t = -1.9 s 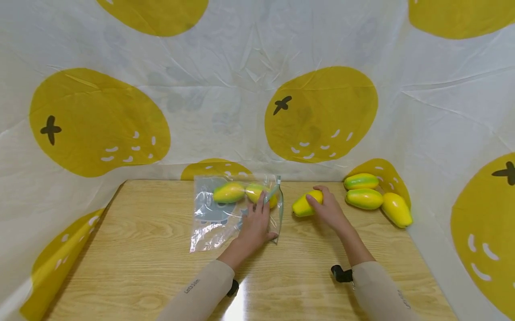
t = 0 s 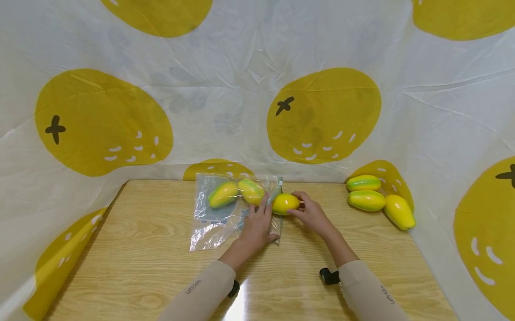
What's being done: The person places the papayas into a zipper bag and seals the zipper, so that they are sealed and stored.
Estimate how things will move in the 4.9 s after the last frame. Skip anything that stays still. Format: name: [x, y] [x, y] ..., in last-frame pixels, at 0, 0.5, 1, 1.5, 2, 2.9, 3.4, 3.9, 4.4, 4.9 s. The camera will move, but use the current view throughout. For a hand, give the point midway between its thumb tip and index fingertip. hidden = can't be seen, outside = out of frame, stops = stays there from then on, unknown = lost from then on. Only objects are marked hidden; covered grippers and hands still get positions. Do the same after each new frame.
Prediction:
yellow papaya: [284, 204] [279, 205] [273, 204] [268, 200] [265, 197] stops
yellow-green papaya: [252, 192] [248, 190] [245, 189] [241, 190] [238, 190] stops
right hand: [295, 203] [291, 205] [286, 204] [285, 202] [282, 201] [305, 201] [341, 193] [365, 191] [371, 197] [370, 200]

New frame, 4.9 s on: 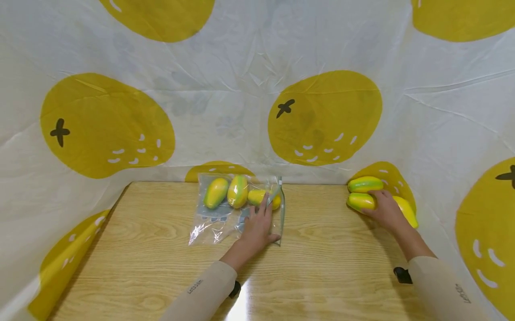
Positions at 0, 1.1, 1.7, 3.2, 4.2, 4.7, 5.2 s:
yellow-green papaya: [364, 202] [357, 204] [338, 203] [294, 204] [291, 204] [285, 208] [285, 209]
right hand: [371, 202] [362, 204] [346, 203] [303, 204] [299, 205] [294, 207] [296, 208]

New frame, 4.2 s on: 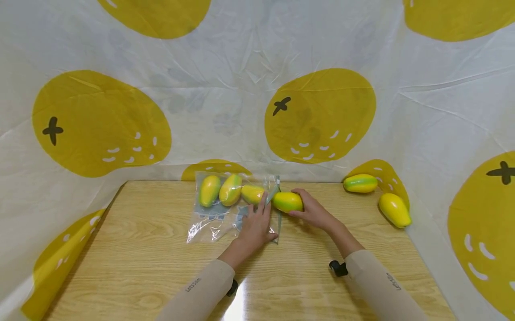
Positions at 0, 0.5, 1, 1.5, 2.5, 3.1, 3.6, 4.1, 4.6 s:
yellow-green papaya: [287, 202] [281, 205] [281, 206] [278, 210] [269, 211] [263, 211] stops
right hand: [296, 202] [290, 205] [293, 205] [287, 209] [283, 210] [278, 213] [277, 212] [306, 207] [358, 196]

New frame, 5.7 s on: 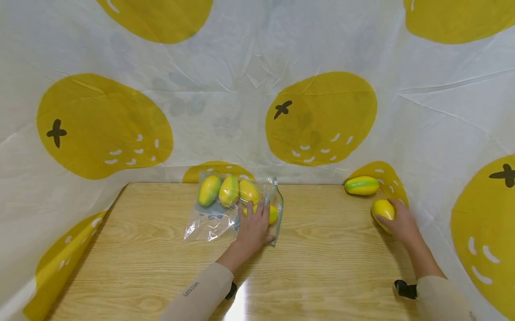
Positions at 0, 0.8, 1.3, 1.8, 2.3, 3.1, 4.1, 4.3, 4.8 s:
yellow papaya: [385, 215] [381, 213] [360, 205] [332, 204] [307, 207] [294, 210] [283, 215] [278, 216] [277, 215]
right hand: [389, 207] [387, 210] [367, 205] [339, 204] [313, 207] [300, 209] [289, 214] [285, 216] [291, 214]

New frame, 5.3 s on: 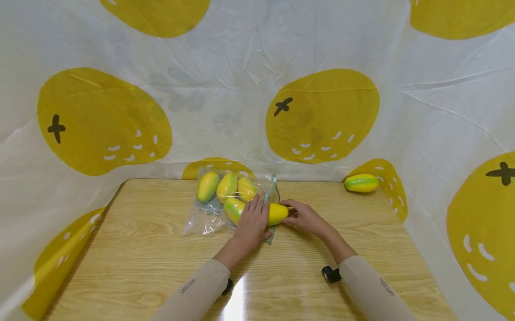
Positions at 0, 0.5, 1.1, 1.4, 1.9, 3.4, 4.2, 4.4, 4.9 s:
yellow papaya: [273, 213] [269, 214] [268, 214] [265, 215] [264, 214] [250, 215] stops
right hand: [286, 213] [282, 214] [279, 214] [276, 214] [276, 215] [288, 213] [351, 183] [362, 179] [369, 179]

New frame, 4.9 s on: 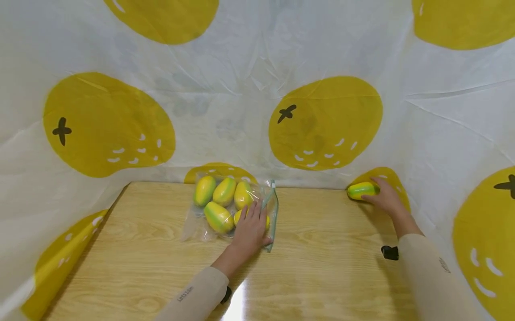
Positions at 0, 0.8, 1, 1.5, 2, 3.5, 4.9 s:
yellow papaya with green stripe: [363, 191] [361, 196] [360, 198] [353, 201] [333, 207] [281, 218] [270, 214]
right hand: [372, 187] [370, 196] [369, 198] [362, 201] [340, 206] [289, 218] [282, 212]

